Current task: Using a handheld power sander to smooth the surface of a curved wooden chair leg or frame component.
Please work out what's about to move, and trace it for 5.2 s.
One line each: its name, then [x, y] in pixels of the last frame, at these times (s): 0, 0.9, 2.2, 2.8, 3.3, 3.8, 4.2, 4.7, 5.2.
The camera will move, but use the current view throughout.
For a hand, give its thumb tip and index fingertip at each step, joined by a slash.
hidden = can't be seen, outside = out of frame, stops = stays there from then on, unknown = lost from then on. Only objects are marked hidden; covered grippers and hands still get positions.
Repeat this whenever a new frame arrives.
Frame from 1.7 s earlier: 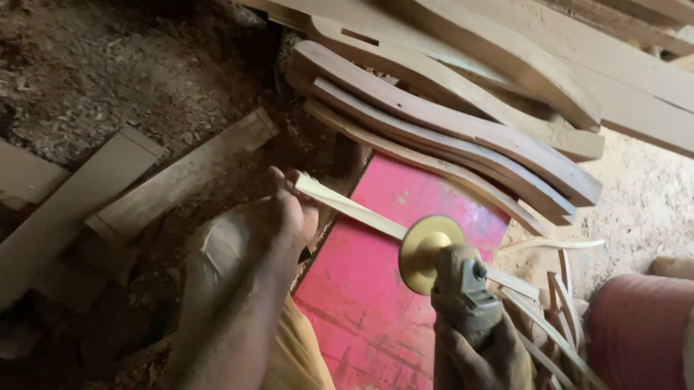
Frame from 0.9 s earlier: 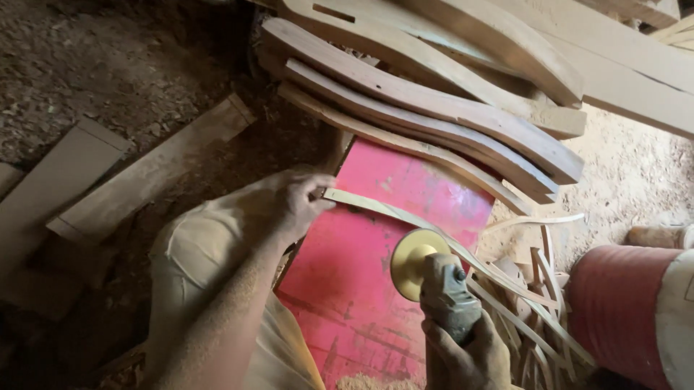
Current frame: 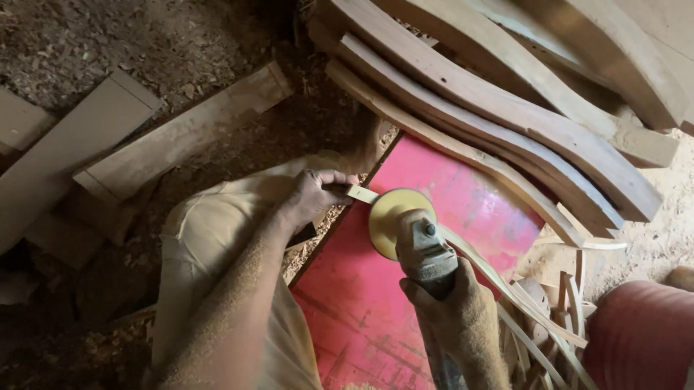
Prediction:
angle grinder with yellow sanding disc: [427, 260] [438, 269] hidden [370, 282] [355, 271] [440, 309] [475, 344] [537, 382] outside
thin curved pale wooden slat: [460, 245] [464, 251] [423, 214] [452, 279] [443, 277] [370, 208] [385, 223] [364, 212] [340, 199]
left hand: [352, 198]/[357, 184] [349, 200]/[353, 183] [266, 142]/[264, 118] [240, 173]/[240, 139] [246, 173]/[248, 141] [216, 171]/[230, 133] [197, 163]/[204, 130] [199, 166]/[204, 150] [154, 128]/[167, 124]
right hand: [400, 281]/[441, 252] [414, 286]/[451, 266] unknown

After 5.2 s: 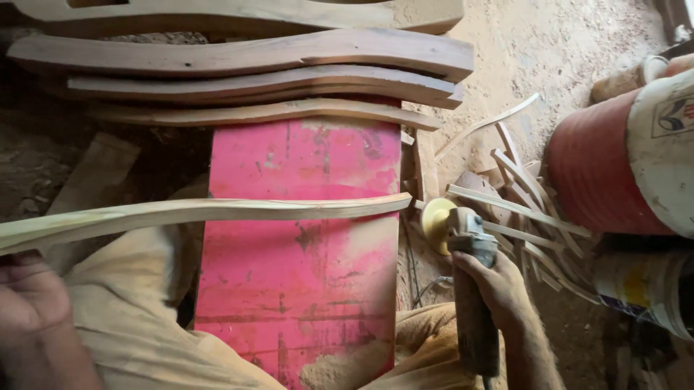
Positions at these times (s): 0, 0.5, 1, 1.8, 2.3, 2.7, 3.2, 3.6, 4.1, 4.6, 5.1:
angle grinder with yellow sanding disc: [470, 249] [434, 247] [435, 242] [410, 257] [382, 229] [339, 266] [277, 261] [95, 283] [205, 280] [305, 260] [406, 240]
thin curved pale wooden slat: [228, 209] [222, 200] [198, 207] [218, 210] [223, 207] [199, 197] [148, 213] [189, 224] [152, 239] [179, 234] [215, 227]
left hand: outside outside outside [16, 227]/[14, 225] [25, 218]/[20, 220] outside outside outside outside outside [19, 247]/outside
right hand: [459, 255]/[459, 253] [427, 267]/[432, 255] [427, 253]/[428, 248] [397, 276]/[413, 265] [367, 250]/[396, 241] [325, 303]/[337, 262] [258, 307]/[279, 257] [77, 364]/[122, 256] [186, 336]/[217, 267] [286, 296]/[323, 262] [392, 260]/[411, 250]

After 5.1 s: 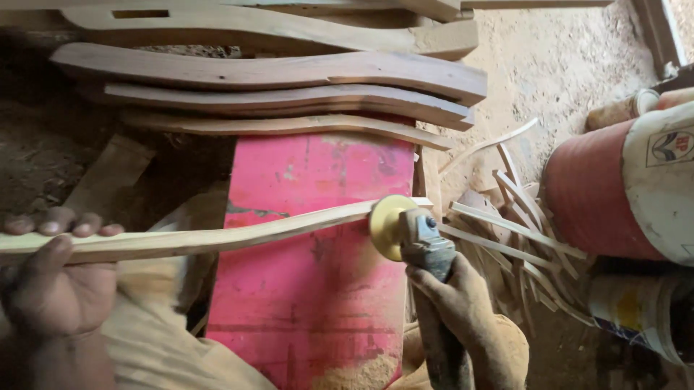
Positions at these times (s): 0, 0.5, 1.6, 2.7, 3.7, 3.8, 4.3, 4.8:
angle grinder with yellow sanding disc: [427, 252] [477, 247] [271, 267] [350, 266] [485, 237] [487, 239] [433, 272] [284, 308]
thin curved pale wooden slat: [247, 235] [248, 240] [143, 216] [247, 227] [247, 226] [247, 225] [228, 205] [81, 236]
left hand: [72, 248]/[35, 250] [31, 252]/[42, 249] [56, 237]/[45, 190] [33, 260]/[27, 209] [21, 252]/[35, 238] [21, 250]/[35, 235] outside outside
right hand: [414, 271]/[431, 262] [468, 249]/[465, 253] [257, 343]/[266, 261] [340, 302]/[340, 263] [473, 242]/[472, 247] [475, 244]/[473, 248] [425, 302]/[422, 266] [266, 388]/[279, 293]

